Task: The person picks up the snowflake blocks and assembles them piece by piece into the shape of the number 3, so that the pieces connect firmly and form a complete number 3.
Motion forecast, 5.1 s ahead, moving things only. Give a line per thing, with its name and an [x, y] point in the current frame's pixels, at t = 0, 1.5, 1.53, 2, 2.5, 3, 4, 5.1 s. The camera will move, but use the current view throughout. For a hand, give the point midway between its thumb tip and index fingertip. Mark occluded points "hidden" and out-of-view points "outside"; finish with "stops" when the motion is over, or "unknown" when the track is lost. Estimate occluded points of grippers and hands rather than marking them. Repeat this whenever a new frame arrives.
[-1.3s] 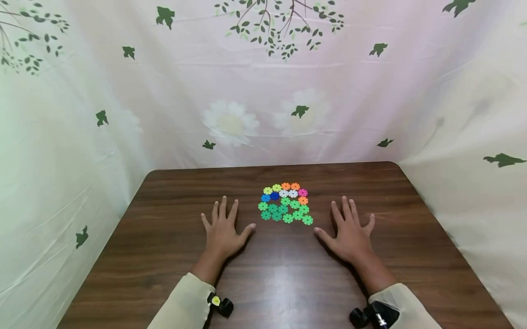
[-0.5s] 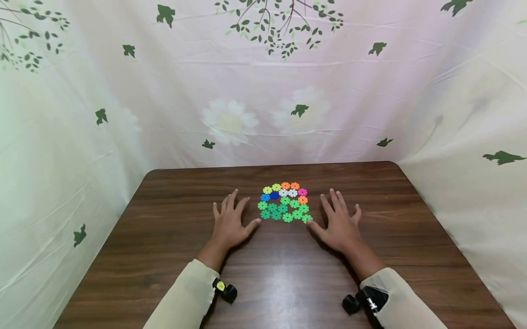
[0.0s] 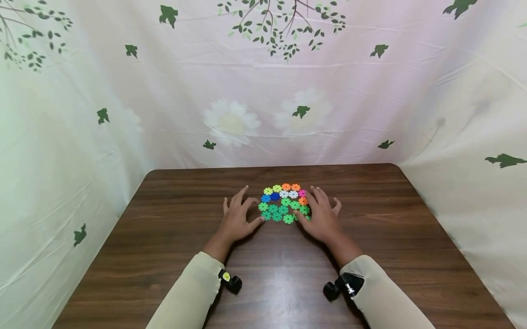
dark green snowflake block: [283, 210] [283, 210] [283, 210] [283, 210] [283, 210] [283, 210] [278, 209] [273, 211]
right hand: [304, 203] [288, 211] [288, 211] [288, 212] [289, 212] [287, 213] [283, 213] [282, 214]

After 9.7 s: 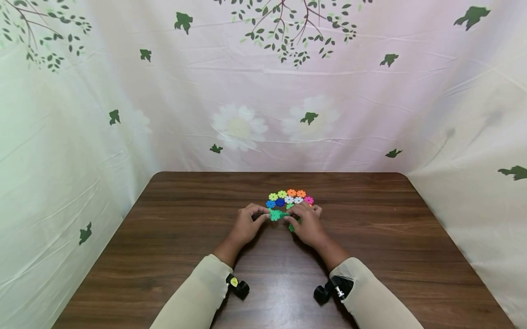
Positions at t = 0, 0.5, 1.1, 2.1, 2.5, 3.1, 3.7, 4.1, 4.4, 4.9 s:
dark green snowflake block: [270, 215] [271, 216] [271, 217] [266, 219] [264, 219] [263, 216] [260, 217] stops
dark green snowflake block: [285, 216] [285, 217] [285, 217] [279, 215] [279, 214] [277, 212] [273, 212] stops

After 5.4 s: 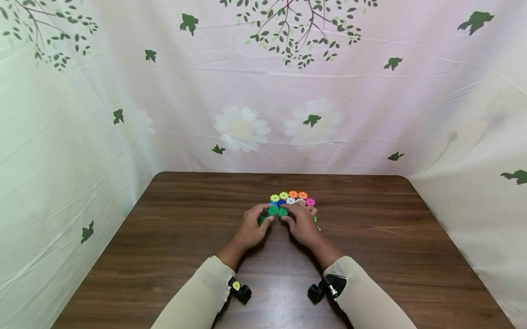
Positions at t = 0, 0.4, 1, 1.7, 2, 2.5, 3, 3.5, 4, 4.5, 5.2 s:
right hand: [284, 213] [286, 210] [284, 210] [283, 211] [284, 210] [291, 207] stops

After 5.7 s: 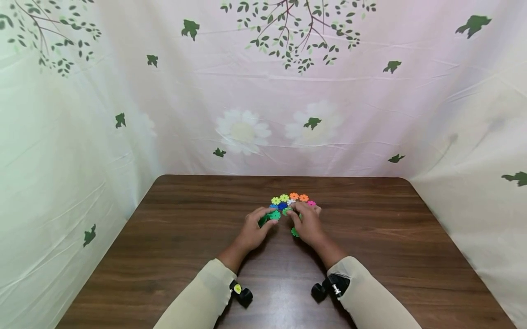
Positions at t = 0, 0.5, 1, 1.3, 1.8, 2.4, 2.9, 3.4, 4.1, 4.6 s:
light green snowflake block: [287, 211] [284, 213] [283, 213] [282, 214] [279, 212] [274, 208] [273, 208] [273, 207] [279, 212] [281, 215]
light green snowflake block: [295, 232] [295, 232] [295, 232] [295, 232] [295, 232] [295, 232] [295, 229] [293, 222] [292, 215] [291, 216]
right hand: [291, 214] [289, 215] [288, 217] [286, 217] [288, 217] [296, 229] [295, 232] [293, 224] [293, 217] [291, 217]

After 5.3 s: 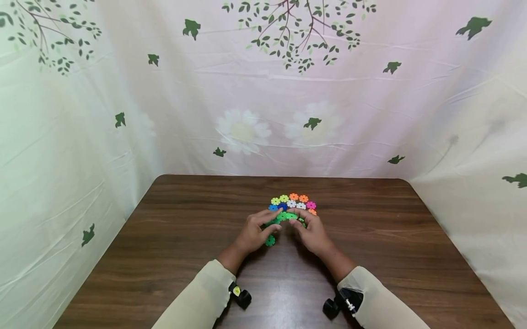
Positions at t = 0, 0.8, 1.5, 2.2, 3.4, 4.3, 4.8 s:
dark green snowflake block: [270, 240] [271, 242] [267, 241] [264, 244] [263, 247] [269, 250] [273, 254]
dark green snowflake block: [268, 232] [270, 233] hidden hidden hidden [267, 243] [270, 246]
light green snowflake block: [282, 217] [281, 218] [274, 214] [270, 214] [269, 215] [268, 217] [269, 220]
light green snowflake block: [291, 217] [290, 216] [281, 213] [278, 213] [278, 216] stops
light green snowflake block: [302, 217] [302, 217] [302, 217] [302, 217] [302, 216] [292, 215] [289, 215]
right hand: [292, 217] [290, 218] [298, 214] [304, 216] [304, 216] [295, 214] [294, 212]

